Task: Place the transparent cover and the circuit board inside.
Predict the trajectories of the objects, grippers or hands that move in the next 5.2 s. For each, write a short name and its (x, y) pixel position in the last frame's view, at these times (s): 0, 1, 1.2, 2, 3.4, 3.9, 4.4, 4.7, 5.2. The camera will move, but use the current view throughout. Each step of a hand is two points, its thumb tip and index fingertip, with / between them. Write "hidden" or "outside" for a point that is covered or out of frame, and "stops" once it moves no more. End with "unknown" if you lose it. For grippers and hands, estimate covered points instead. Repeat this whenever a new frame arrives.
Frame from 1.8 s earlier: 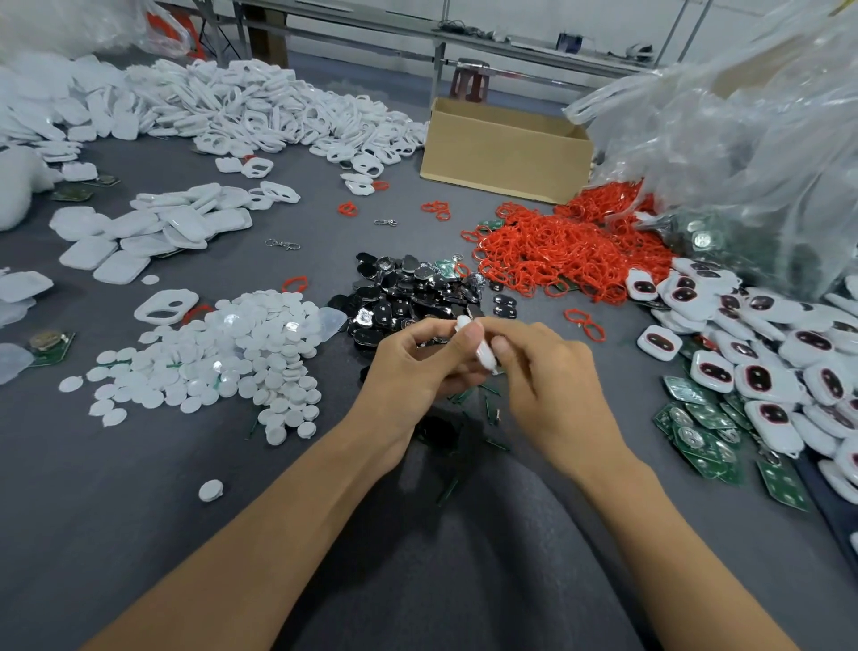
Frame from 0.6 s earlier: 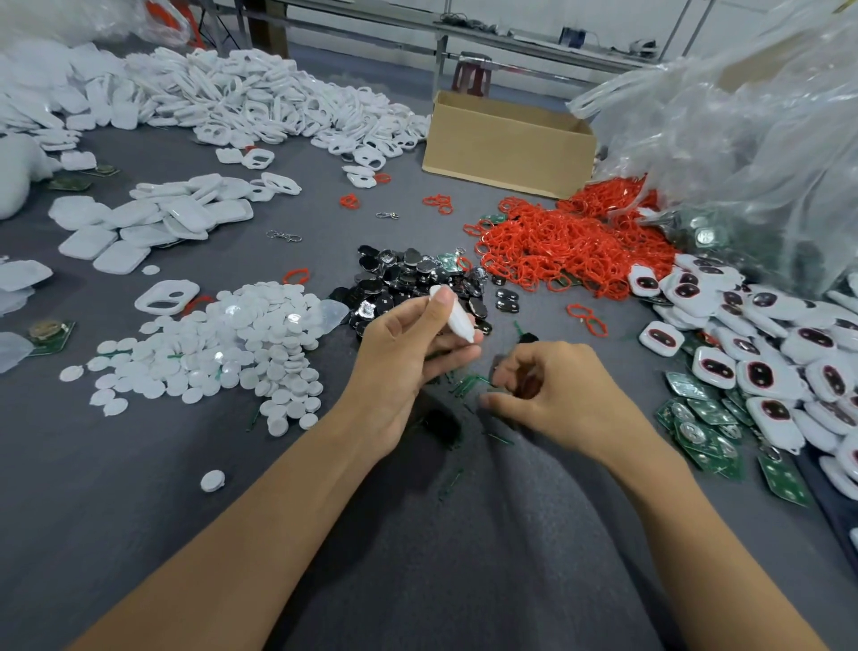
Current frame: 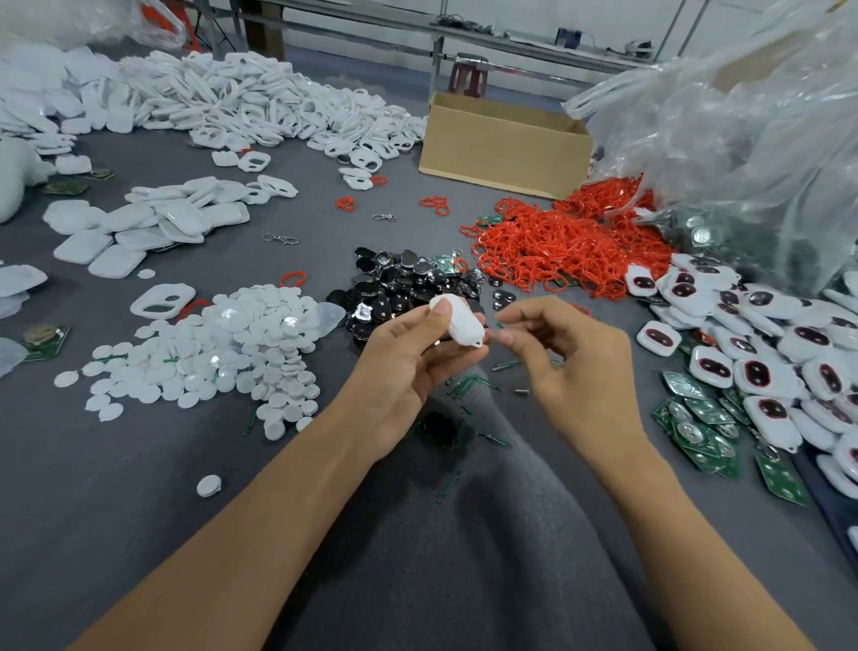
white front casing with black and red face: (457, 323) (468, 332) (467, 332) (459, 318) (484, 343) (473, 341) (475, 349) stops
plain white back cover: (459, 319) (469, 330) (467, 330) (458, 314) (517, 310) (527, 369) stops
green circuit board: hidden hidden hidden hidden (483, 341) (472, 339) (472, 346) (514, 304) (562, 287)
left hand: (449, 302)/(476, 309) (499, 358)/(460, 332) (498, 358)/(453, 337) (482, 333)/(455, 322) (478, 338)/(494, 328) (471, 345)/(484, 323) (473, 363)/(491, 330) stops
right hand: (501, 329)/(495, 317) (512, 354)/(494, 352) (510, 352)/(493, 353) (500, 336)/(490, 336) (535, 307)/(524, 315) (507, 323)/(509, 316) (480, 363)/(482, 356) (513, 321)/(511, 313) (594, 307)/(544, 297)

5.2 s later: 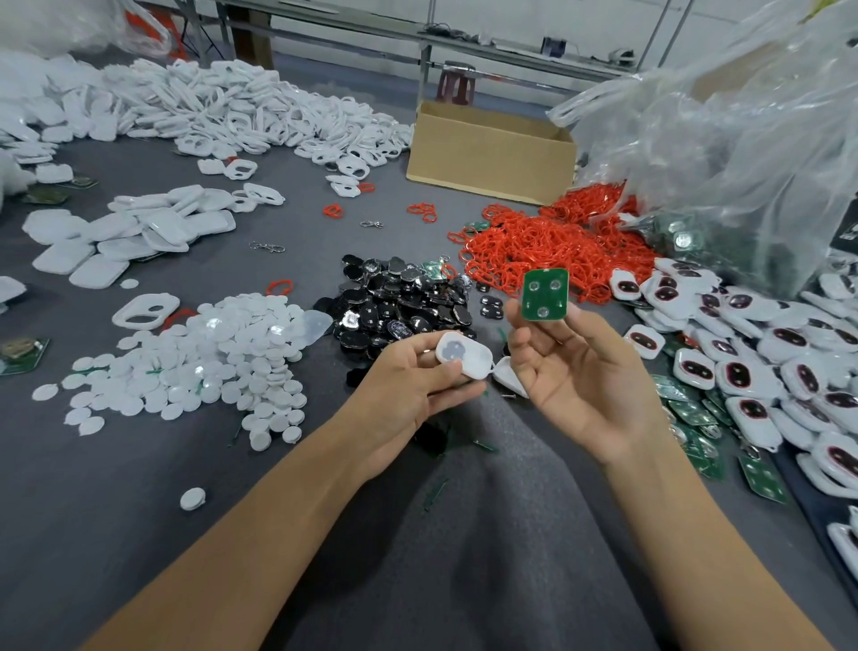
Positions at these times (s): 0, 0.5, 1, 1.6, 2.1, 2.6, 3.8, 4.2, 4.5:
plain white back cover: (509, 376) (509, 376) (509, 376) (509, 376) (509, 376) (509, 376) (520, 371) (494, 349) (515, 334)
green circuit board: (544, 294) (466, 340) (459, 352) stops
left hand: (461, 365)/(475, 342) (470, 368)/(483, 341) (464, 368)/(477, 339) (450, 353)/(466, 342) (449, 351)/(464, 340) (452, 349)/(469, 339) (444, 347)/(460, 339) (462, 370)/(465, 343) (461, 364)/(464, 338)
right hand: (575, 314)/(527, 304) (478, 360)/(476, 344) (474, 367)/(469, 355) (474, 369)/(466, 353) (472, 368)/(466, 349) (469, 364)/(465, 349) (505, 377)/(518, 366) (505, 351)/(500, 348) (518, 338)/(522, 323)

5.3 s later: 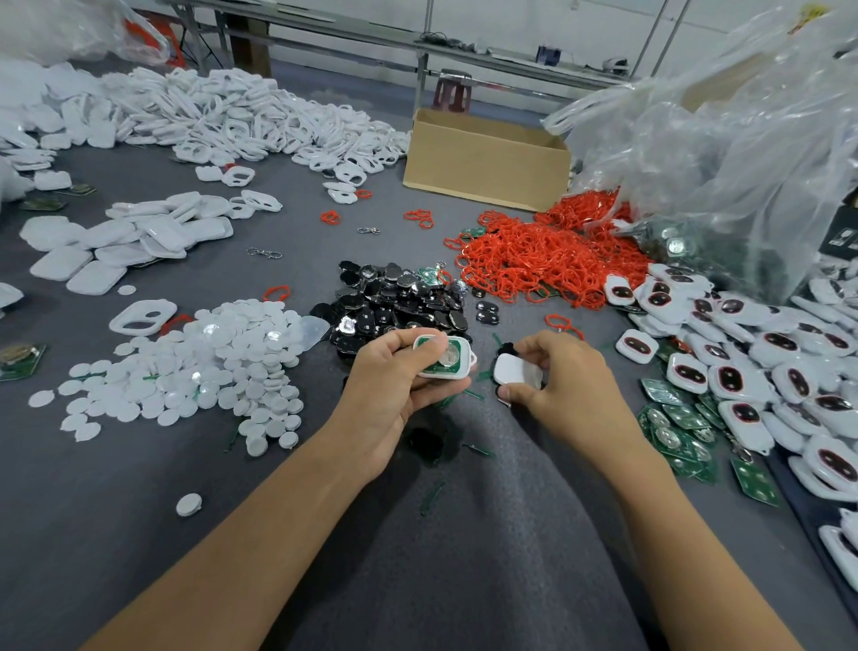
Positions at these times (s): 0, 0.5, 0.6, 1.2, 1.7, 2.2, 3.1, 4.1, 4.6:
white front casing with black and red face: (444, 356) (439, 369) (438, 370) (441, 366) (457, 375) (461, 374) (460, 363) (474, 370) (463, 358)
plain white back cover: (516, 372) (506, 372) (505, 372) (489, 343) (462, 369) (465, 370) (460, 361) (474, 368) (463, 355)
left hand: (442, 340)/(446, 339) (446, 355)/(450, 350) (447, 356)/(451, 351) (426, 321)/(456, 344) (437, 348)/(474, 349) (447, 350)/(479, 354) (446, 347)/(457, 323) (454, 355)/(468, 338) (443, 343)/(457, 328)
right hand: (494, 391)/(513, 348) (483, 389)/(501, 353) (484, 388)/(500, 353) (468, 360)/(483, 319) (447, 390)/(448, 348) (446, 391)/(449, 349) (466, 357)/(459, 332) (470, 373)/(476, 347) (467, 357)/(461, 349)

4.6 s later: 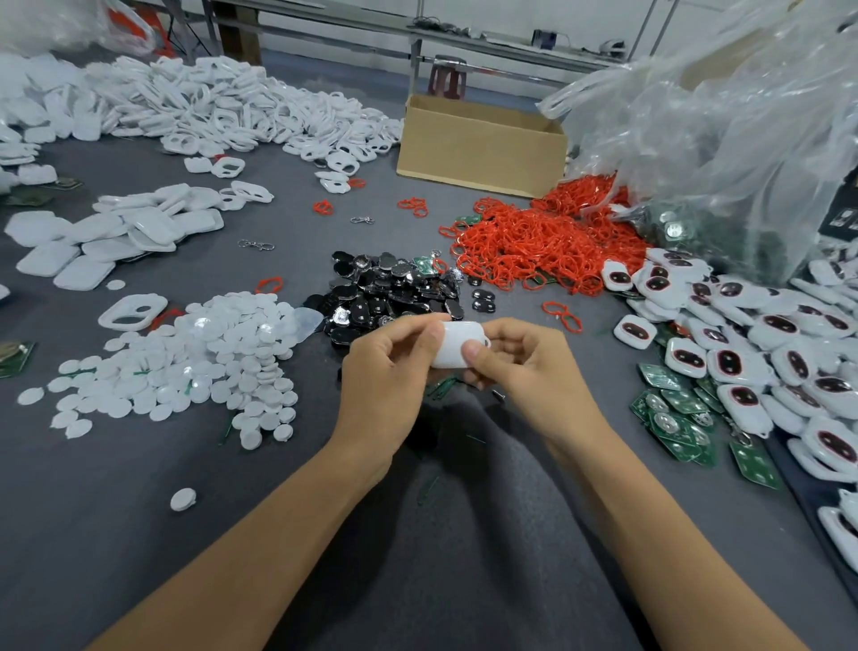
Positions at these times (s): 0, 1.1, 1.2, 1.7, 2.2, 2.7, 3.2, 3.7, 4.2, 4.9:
white front casing with black and red face: (459, 346) (449, 329) (456, 335) (507, 328) (613, 277) (551, 315) (492, 345) (585, 330) (563, 344) (501, 349)
left hand: (438, 331)/(452, 316) (437, 340)/(460, 310) (438, 342)/(462, 314) (445, 338)/(448, 311) (442, 334)/(451, 321) (442, 334)/(452, 323) (445, 336)/(457, 323) (435, 328)/(449, 321) (428, 317)/(445, 320) (500, 382)/(486, 328)
right hand: (462, 345)/(457, 337) (458, 348)/(472, 309) (452, 353)/(463, 316) (487, 339)/(501, 324) (611, 270)/(636, 228) (537, 324)/(559, 280) (471, 351)/(467, 318) (549, 299)/(565, 320) (522, 331)/(539, 343) (482, 325)/(478, 331)

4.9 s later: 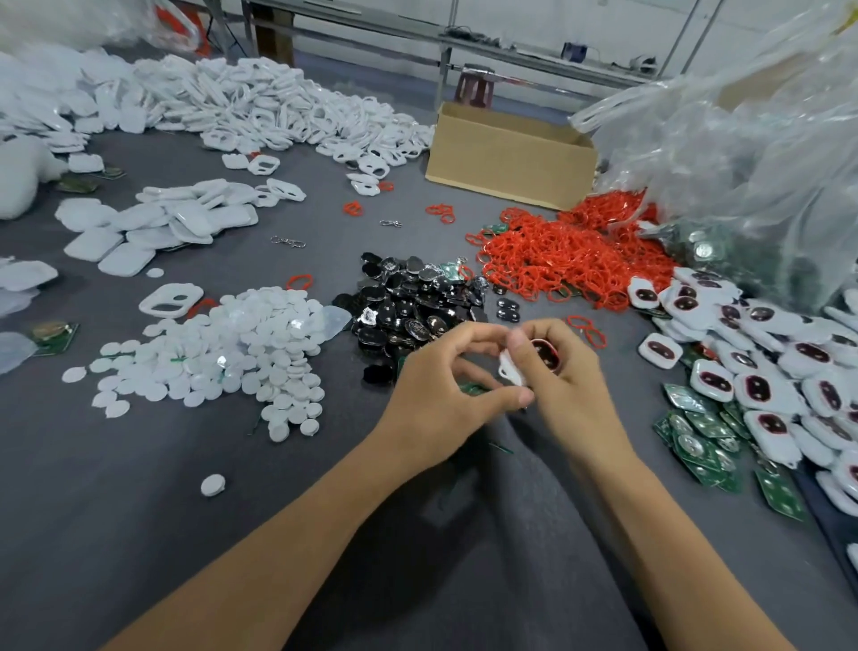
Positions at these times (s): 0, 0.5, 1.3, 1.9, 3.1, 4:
white front casing with black and red face: (528, 360) (508, 346) (508, 356) (656, 298) (520, 361) (520, 360)
left hand: (526, 393)/(514, 338) (482, 362)/(491, 323) (507, 378)/(503, 361) (476, 317)/(442, 267) (459, 312)/(454, 294) (489, 352)/(493, 341)
right hand: (509, 335)/(506, 340) (491, 374)/(499, 323) (504, 353)/(492, 343) (648, 297)/(663, 278) (516, 359)/(498, 345) (510, 355)/(494, 343)

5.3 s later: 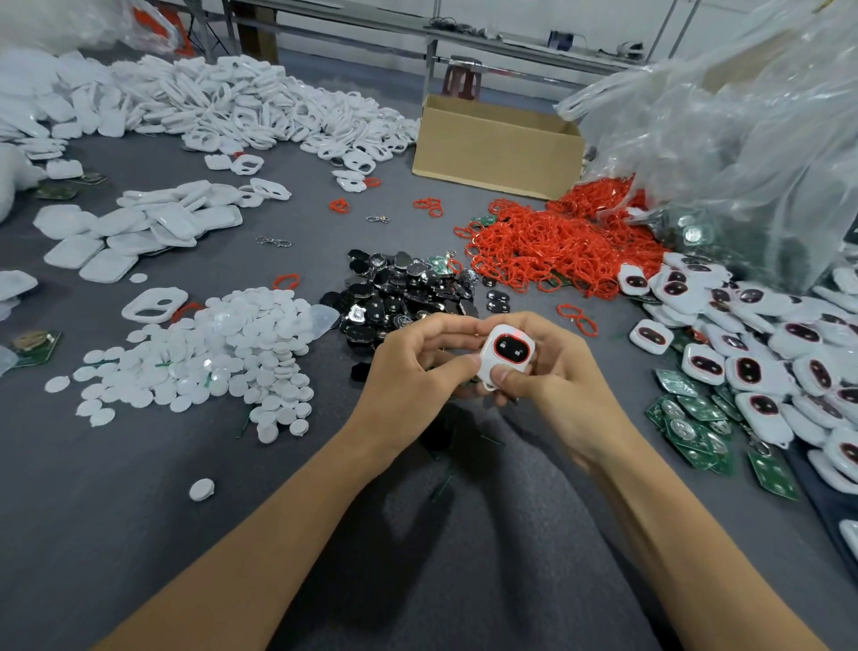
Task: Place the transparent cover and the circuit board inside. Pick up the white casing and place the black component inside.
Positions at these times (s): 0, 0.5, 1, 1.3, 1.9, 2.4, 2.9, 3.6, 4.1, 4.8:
white front casing with black and red face: (505, 356) (502, 353) (614, 320) (584, 321) (669, 306) (595, 300) stops
empty white casing with cutouts: (154, 303) (154, 303) (154, 303) (154, 303) (154, 303) (154, 303) (154, 303) (149, 288) (263, 242) (498, 366)
left hand: (471, 362)/(485, 332) (470, 356)/(482, 325) (450, 345)/(465, 315) (454, 344)/(471, 315) (489, 355)/(503, 330) (505, 360)/(516, 317) (269, 216)/(256, 164) (179, 317)/(161, 301) (282, 240)/(280, 225) (510, 350)/(519, 341)
right hand: (488, 373)/(477, 331) (481, 368)/(474, 326) (593, 335)/(610, 290) (570, 334)/(576, 305) (642, 311)/(644, 306) (564, 336)/(560, 303) (542, 352)/(529, 331) (534, 350)/(518, 337) (540, 342)/(523, 323) (581, 341)/(595, 335)

